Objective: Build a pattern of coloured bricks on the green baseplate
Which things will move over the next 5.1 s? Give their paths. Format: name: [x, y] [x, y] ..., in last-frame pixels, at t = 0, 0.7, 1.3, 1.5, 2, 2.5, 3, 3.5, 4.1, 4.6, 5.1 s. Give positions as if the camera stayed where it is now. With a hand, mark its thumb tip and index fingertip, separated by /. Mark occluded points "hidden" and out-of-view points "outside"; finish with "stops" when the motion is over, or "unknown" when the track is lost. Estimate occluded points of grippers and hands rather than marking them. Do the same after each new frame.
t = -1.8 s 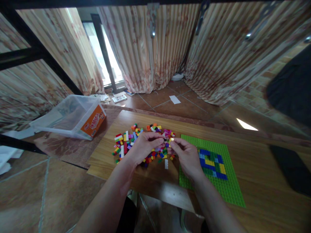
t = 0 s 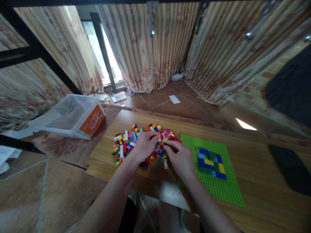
long red brick: [175, 140] [175, 140] [175, 140] [175, 140] [175, 140] [175, 140] [174, 137] [171, 139] [220, 151] [217, 157] [216, 158]
left hand: [161, 137]/[162, 141] [155, 134]/[158, 136] [174, 141]/[173, 148] [174, 139]/[172, 148] [153, 138]/[155, 141] [151, 139]/[154, 140] [158, 137]/[160, 136] [169, 139]/[171, 139] [181, 142]/[181, 141] [182, 141]/[182, 141] [179, 140]/[180, 139]
right hand: [165, 146]/[163, 143] [168, 143]/[165, 142] [172, 141]/[171, 142] [174, 142]/[172, 144] [161, 144]/[159, 140] [180, 141]/[179, 138] [177, 139]/[174, 138] [171, 144]/[166, 141] [223, 155]/[220, 156] [219, 157]/[215, 158] [217, 156]/[214, 153]

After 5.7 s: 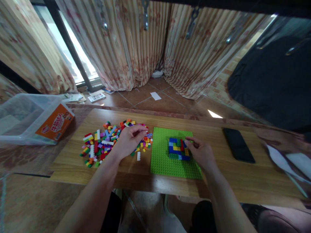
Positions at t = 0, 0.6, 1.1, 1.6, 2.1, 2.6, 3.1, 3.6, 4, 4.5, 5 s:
small orange brick: hidden [145, 140] [145, 140] [145, 140] [148, 134] [194, 131] [187, 140] [188, 138] [185, 140] stops
left hand: [148, 133]/[150, 133] [143, 131]/[145, 131] [136, 129]/[140, 129] [133, 131]/[137, 131] [134, 132]/[138, 132] [139, 133]/[141, 133] stops
right hand: [185, 142]/[184, 139] [180, 147]/[185, 143] [183, 144]/[186, 143] [146, 141]/[146, 138] [147, 136]/[146, 135] [195, 131]/[191, 132] [185, 143]/[183, 142] [187, 140]/[185, 139] [186, 139]/[182, 139] stops

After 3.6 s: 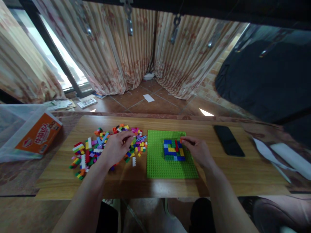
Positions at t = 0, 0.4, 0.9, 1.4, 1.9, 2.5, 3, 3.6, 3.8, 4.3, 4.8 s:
small orange brick: [182, 138] [179, 141] [179, 140] [177, 141] stops
left hand: [134, 137]/[136, 136] [134, 138]/[137, 137] [134, 138]/[136, 137] [134, 137]/[137, 137] [134, 137]/[138, 138] [129, 136]/[132, 136] [122, 136]/[127, 134] [121, 138]/[126, 137] [121, 139]/[126, 139] [122, 139]/[127, 139] [126, 143]/[129, 147]
right hand: [181, 140]/[179, 139] [180, 139]/[177, 140] [180, 138]/[177, 140] [178, 139]/[175, 140] [178, 140]/[175, 141] [200, 128]/[194, 128] [153, 139]/[148, 138] [134, 147]/[130, 142] [134, 146]/[131, 146] [139, 142]/[135, 140] [135, 144]/[133, 136]

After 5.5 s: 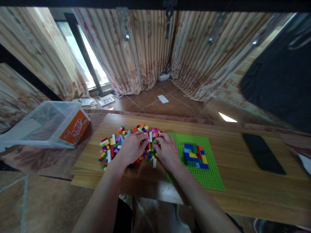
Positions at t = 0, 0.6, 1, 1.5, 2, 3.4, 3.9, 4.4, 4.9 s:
lime green brick: [155, 142] [163, 144] [201, 148] [192, 151] stops
left hand: [147, 141]/[150, 142] [162, 142]/[163, 140] [179, 153]/[180, 151] [190, 160]/[191, 153] [193, 162]/[192, 152] [192, 167]/[187, 151] [193, 170]/[190, 155] [195, 173]/[189, 156] [193, 172]/[190, 159]
right hand: [153, 145]/[154, 142] [158, 147]/[158, 140] [201, 150]/[199, 145] [192, 154]/[190, 149] [195, 149]/[195, 142] [199, 143]/[196, 141] [190, 150]/[192, 143] [191, 151]/[193, 145] [198, 138]/[197, 138]

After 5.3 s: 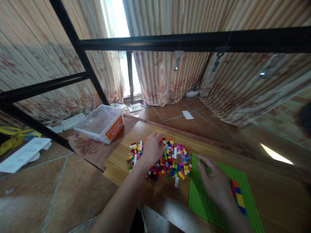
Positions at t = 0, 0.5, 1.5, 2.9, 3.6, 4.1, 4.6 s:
orange square brick: hidden hidden [179, 146] [246, 189] [235, 181] [231, 184] [226, 180]
left hand: [161, 140]/[165, 135] [160, 141]/[164, 135] [180, 145]/[179, 139] [224, 184]/[226, 180] [214, 176]/[217, 171] [213, 177]/[218, 174] [214, 177]/[219, 174]
right hand: [199, 162]/[196, 157] [181, 153]/[182, 144] [184, 153]/[183, 144] [244, 191]/[242, 189] [236, 184]/[231, 180] [234, 187]/[229, 184] [226, 184]/[223, 175]

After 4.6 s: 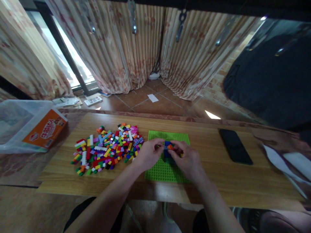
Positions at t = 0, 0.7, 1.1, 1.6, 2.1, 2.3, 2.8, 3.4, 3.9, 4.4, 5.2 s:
left hand: [163, 148]/[167, 144] [161, 149]/[167, 143] [164, 149]/[168, 142] [164, 146]/[165, 138] [163, 144]/[164, 138] [166, 142]/[165, 138] [169, 146]/[165, 138] [170, 144]/[164, 138] [126, 123]/[127, 120] [107, 123]/[109, 121] [107, 132]/[109, 130]
right hand: [171, 150]/[169, 143] [168, 151]/[168, 145] [169, 149]/[167, 147] [168, 149]/[166, 147] [174, 146]/[173, 143] [188, 139]/[184, 138] [179, 144]/[178, 142] [184, 138]/[183, 138] [165, 136]/[163, 136] [125, 152]/[121, 146] [126, 150]/[127, 144]

